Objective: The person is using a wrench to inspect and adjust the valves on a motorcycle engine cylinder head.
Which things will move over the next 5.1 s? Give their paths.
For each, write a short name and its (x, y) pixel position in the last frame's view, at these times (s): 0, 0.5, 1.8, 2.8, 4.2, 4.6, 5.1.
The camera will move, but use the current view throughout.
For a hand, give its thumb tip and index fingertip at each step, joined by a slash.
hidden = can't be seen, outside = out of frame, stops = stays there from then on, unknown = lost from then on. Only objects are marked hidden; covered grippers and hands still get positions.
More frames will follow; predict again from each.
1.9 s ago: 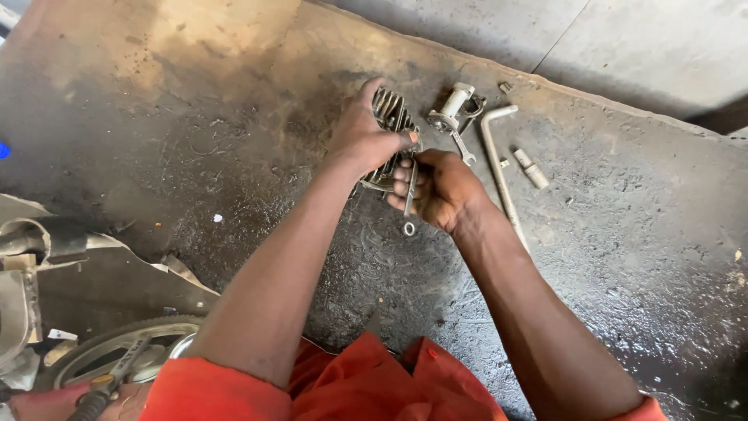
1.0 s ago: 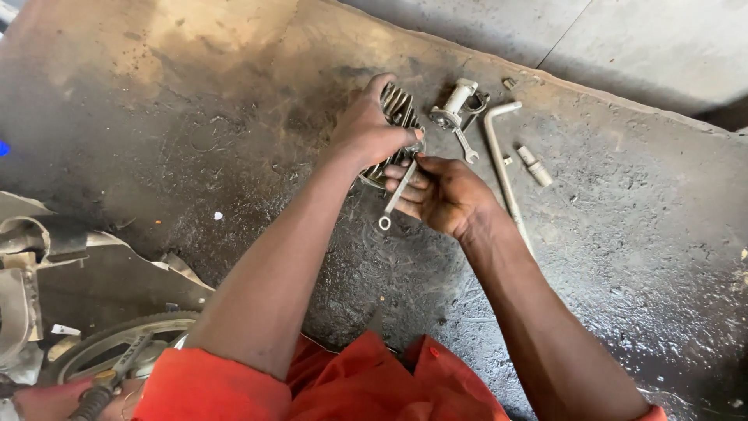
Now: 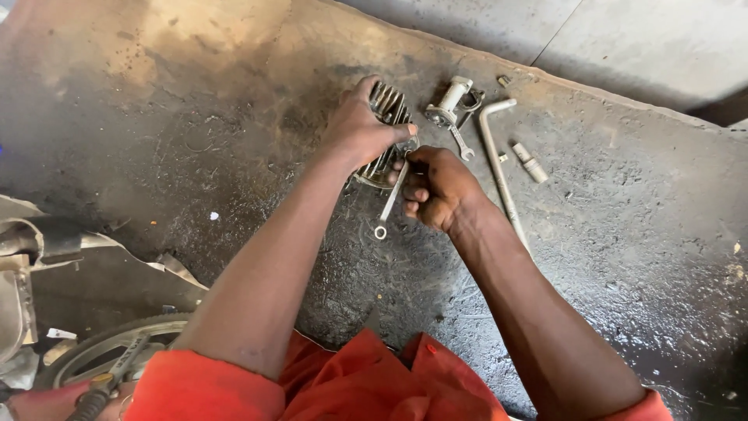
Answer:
silver combination wrench: (394, 194) (430, 165) (387, 191) (401, 199) (433, 155) (398, 196) (430, 154)
right hand: (413, 154)/(403, 165) (409, 162)/(404, 156) (411, 154)/(399, 162) (405, 154)/(394, 169) (414, 152)/(409, 151) (407, 152)/(392, 168) (412, 151)/(405, 155)

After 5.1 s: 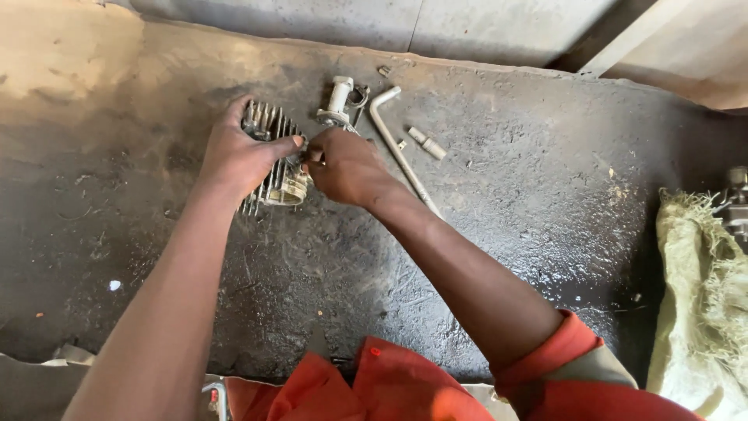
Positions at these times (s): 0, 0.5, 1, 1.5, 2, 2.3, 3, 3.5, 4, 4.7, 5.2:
silver combination wrench: (324, 164) (285, 208) (322, 167) (291, 205) (337, 204) (288, 204) (306, 212) (338, 152) (299, 207) (296, 207) (335, 201)
right hand: (303, 165)/(299, 170) (302, 169)/(288, 178) (305, 175)/(303, 175) (301, 166)/(288, 177) (299, 175)/(306, 193) (304, 168)/(292, 175) (298, 166)/(290, 183) (302, 171)/(299, 170) (303, 164)/(291, 179) (303, 167)/(293, 177) (302, 170)/(304, 187)

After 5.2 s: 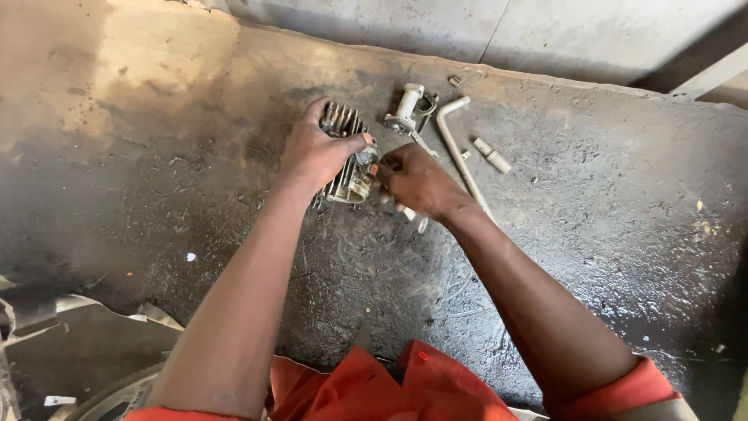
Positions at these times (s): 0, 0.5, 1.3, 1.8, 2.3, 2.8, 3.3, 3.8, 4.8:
silver combination wrench: (400, 203) (385, 211) (365, 213) (374, 213) (399, 167) (359, 207) (407, 160) (363, 210) (391, 174)
left hand: (366, 143)/(331, 104) (364, 138)/(328, 103) (369, 139)/(335, 107) (369, 140)/(332, 103) (369, 138)/(330, 103) (374, 137)/(332, 106) (378, 129)/(340, 100) stops
right hand: (372, 171)/(371, 188) (370, 171)/(364, 192) (369, 163)/(359, 182) (369, 168)/(357, 192) (368, 169)/(370, 179) (373, 168)/(360, 179) (384, 165)/(381, 173) (373, 167)/(361, 180) (370, 173)/(368, 192)

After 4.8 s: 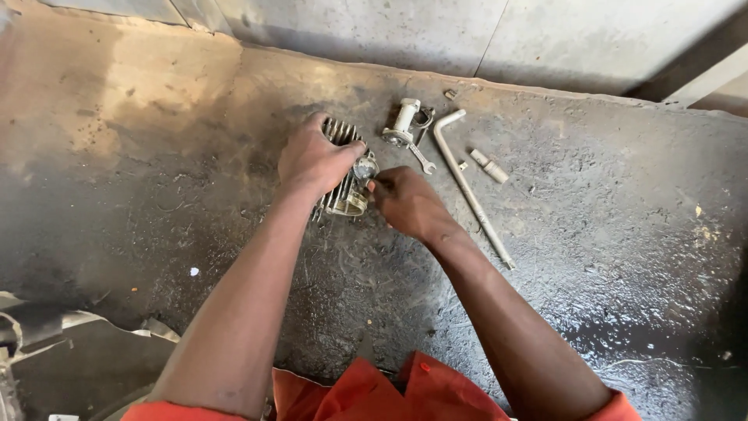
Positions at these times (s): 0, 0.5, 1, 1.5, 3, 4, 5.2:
silver combination wrench: (388, 189) (370, 227) (394, 179) (364, 224) (385, 225) (361, 225) (394, 183)
left hand: (369, 148)/(336, 124) (369, 151)/(338, 129) (368, 149)/(342, 132) stops
right hand: (367, 189)/(366, 207) (369, 186)/(359, 203) (374, 185)/(373, 176) (372, 182)/(365, 191) (370, 187)/(366, 205) (370, 184)/(360, 196) (369, 184)/(372, 189)

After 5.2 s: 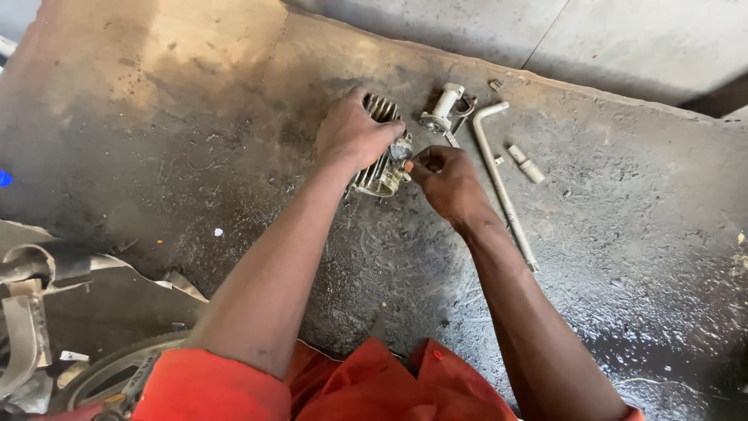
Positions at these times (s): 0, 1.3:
silver combination wrench: (430, 167) (389, 200)
left hand: (409, 129)/(382, 112) (402, 130)/(366, 90)

